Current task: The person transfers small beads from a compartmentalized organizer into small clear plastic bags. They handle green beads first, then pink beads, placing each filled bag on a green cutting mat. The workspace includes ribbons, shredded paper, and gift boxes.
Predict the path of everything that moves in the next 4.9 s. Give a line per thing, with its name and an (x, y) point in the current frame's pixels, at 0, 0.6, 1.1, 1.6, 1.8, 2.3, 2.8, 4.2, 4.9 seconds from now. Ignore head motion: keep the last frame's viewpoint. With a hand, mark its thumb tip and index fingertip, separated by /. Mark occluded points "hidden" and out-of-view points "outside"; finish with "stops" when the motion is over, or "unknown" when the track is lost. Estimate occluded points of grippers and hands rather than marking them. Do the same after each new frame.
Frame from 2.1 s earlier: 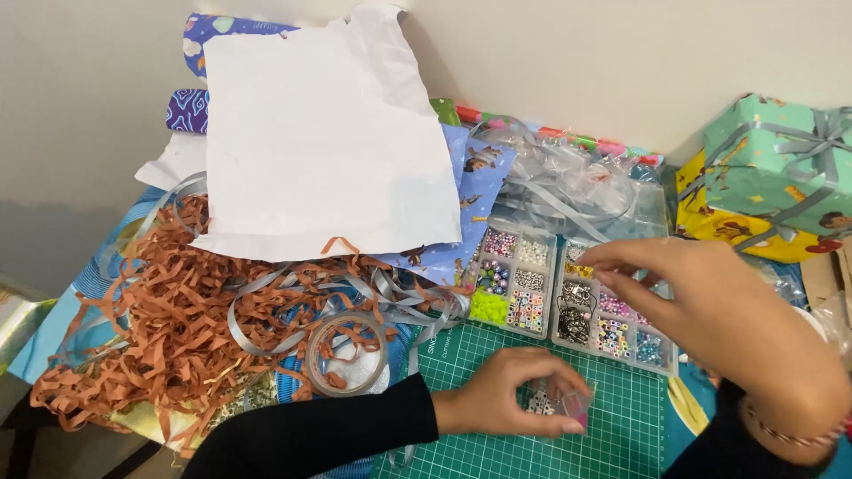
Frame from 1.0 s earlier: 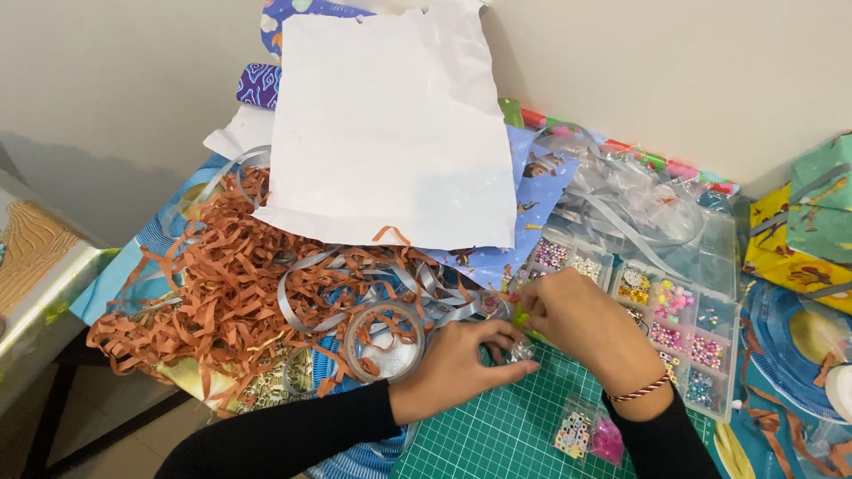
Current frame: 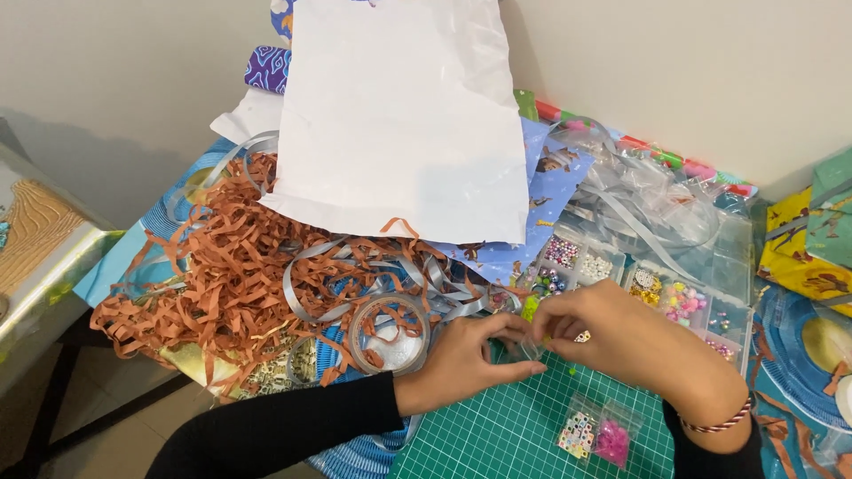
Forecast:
small clear plastic bag for green beads: (519, 347) (521, 348) (522, 352) (521, 349) (520, 346) (520, 342) (512, 335) (490, 318) (496, 328)
left hand: (538, 369)/(536, 331) (536, 369)/(535, 332) (539, 374)/(532, 341) (537, 370)/(534, 335) (535, 367)/(531, 332) (533, 366)/(531, 327) (530, 348)/(531, 327) (495, 330)/(517, 303) (501, 339)/(520, 316)
right hand: (544, 345)/(536, 348) (551, 330)/(545, 336) (550, 328)/(543, 335) (547, 322)/(540, 327) (550, 322)/(543, 326) (541, 345)/(532, 343) (562, 339)/(605, 383) (559, 372)/(583, 398) (507, 369)/(509, 332)

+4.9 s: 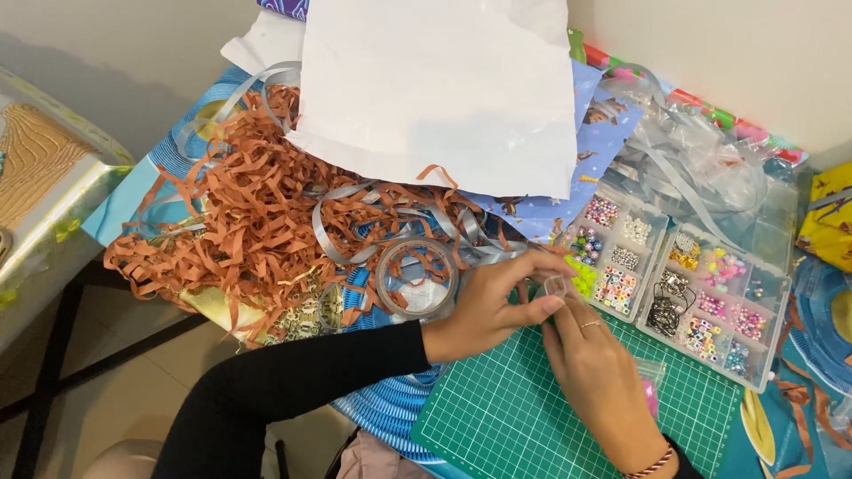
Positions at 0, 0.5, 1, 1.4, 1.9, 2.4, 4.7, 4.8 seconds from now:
small clear plastic bag for green beads: (549, 286) (547, 286) (553, 291) (557, 307) (556, 310) (553, 309) (548, 285) (545, 270)
neon green bead: hidden hidden (608, 331) (615, 306) hidden hidden hidden hidden
left hand: (558, 297)/(573, 275) (556, 298)/(569, 273) (563, 304)/(574, 278) (571, 334)/(580, 293) (570, 336)/(582, 287) (570, 334)/(578, 295) (575, 306)/(571, 268) (568, 280)/(562, 254)
right hand: (544, 328)/(548, 292) (553, 356)/(526, 323) (609, 350)/(622, 301) (621, 317)/(622, 285) (612, 328)/(577, 292) (602, 333)/(570, 291) (748, 299)/(707, 282) (702, 274)/(673, 264)

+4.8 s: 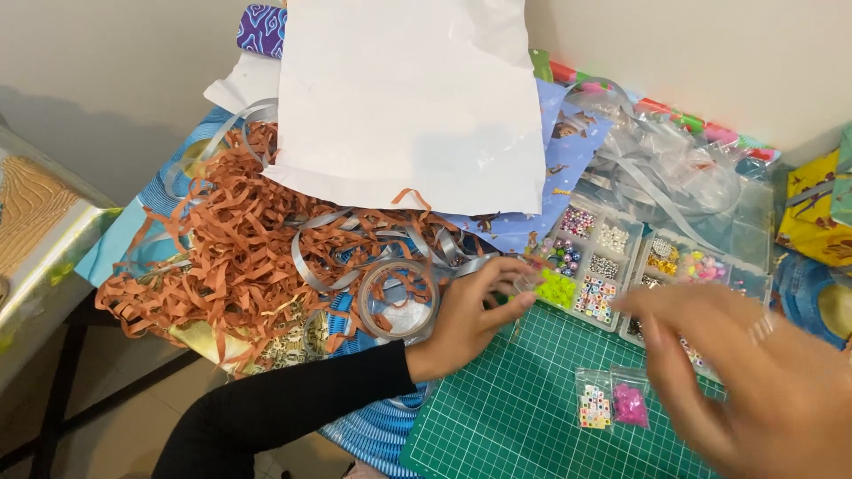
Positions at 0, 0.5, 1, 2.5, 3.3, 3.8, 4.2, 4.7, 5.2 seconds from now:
small clear plastic bag for green beads: (516, 286) (513, 285) (518, 288) (513, 283) (517, 287) (521, 292) (524, 304) stops
neon green bead: hidden hidden hidden (539, 391) (539, 391) (544, 347) (548, 310) hidden hidden
left hand: (538, 295)/(533, 270) (532, 294)/(529, 267) (538, 299)/(534, 269) (529, 290)/(523, 264) (532, 299)/(529, 272) (537, 307)/(534, 279) (545, 321)/(540, 289) (540, 312)/(539, 283) (541, 316)/(533, 283)
right hand: (646, 288)/(620, 279) (551, 292)/(542, 285) (553, 291)/(549, 289) (553, 283)/(544, 279) (551, 397)/(552, 383) (504, 399)/(543, 401) (549, 328)/(577, 335) (576, 284)/(579, 307) (558, 302)/(552, 294)

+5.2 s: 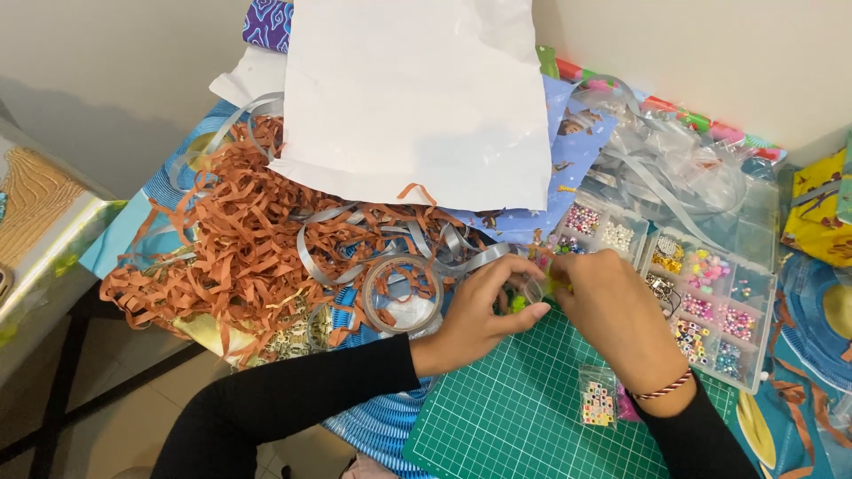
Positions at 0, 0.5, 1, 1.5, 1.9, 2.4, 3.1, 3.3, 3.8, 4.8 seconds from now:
right hand: (562, 297)/(555, 289) (571, 286)/(570, 281) (555, 293)/(536, 273) (545, 294)/(525, 272) (569, 276)/(557, 270) (550, 288)/(544, 286) (559, 281)/(556, 277) (549, 290)/(537, 284) (585, 285)/(565, 289) (565, 286)/(563, 286)

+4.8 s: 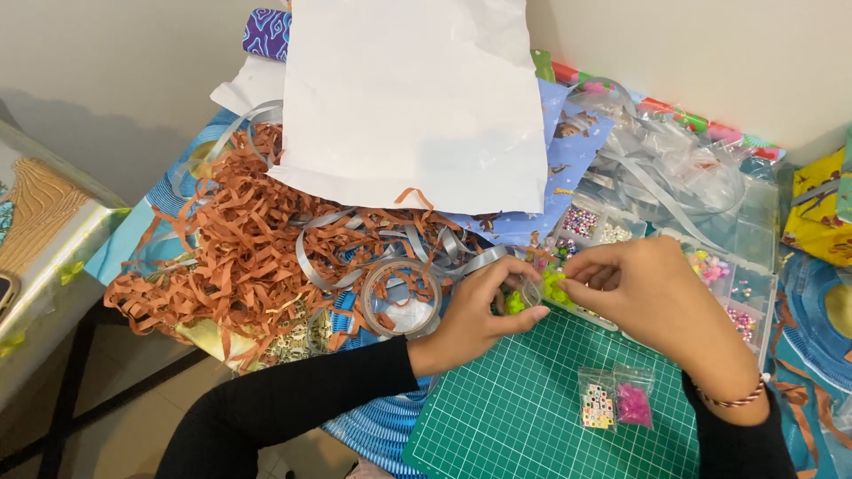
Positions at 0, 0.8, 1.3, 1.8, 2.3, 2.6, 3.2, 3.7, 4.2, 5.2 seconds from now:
right hand: (562, 287)/(560, 287) (568, 283)/(562, 276) (552, 295)/(548, 288) (550, 287)/(551, 290) (562, 277)/(567, 284) (568, 284)/(562, 286) (554, 293)/(539, 287) (574, 285)/(564, 282) (566, 298)/(557, 292) (545, 298)/(531, 293)

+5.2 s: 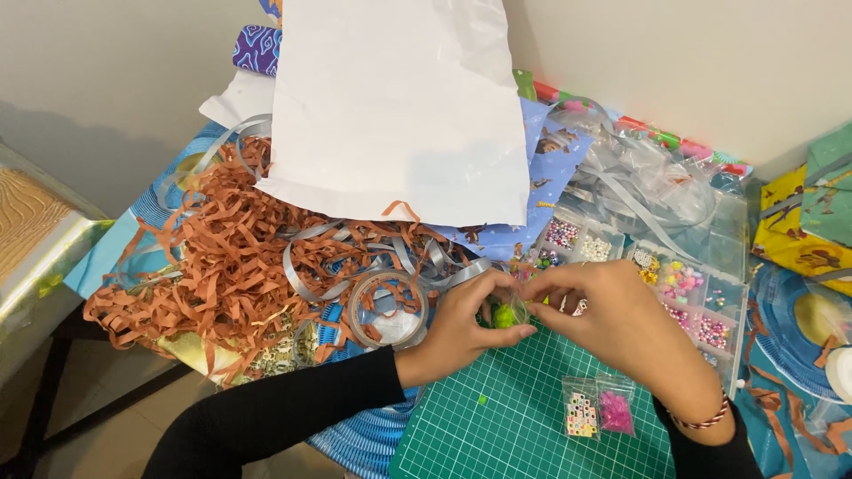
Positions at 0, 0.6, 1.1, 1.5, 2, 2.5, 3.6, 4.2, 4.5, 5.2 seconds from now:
right hand: (529, 308)/(516, 303) (544, 281)/(543, 288) (538, 304)/(528, 297) (534, 304)/(533, 296) (543, 296)/(536, 294) (525, 304)/(515, 296) (548, 305)/(543, 304) (542, 304)/(533, 297) (528, 296)/(517, 287) (542, 303)/(533, 293)

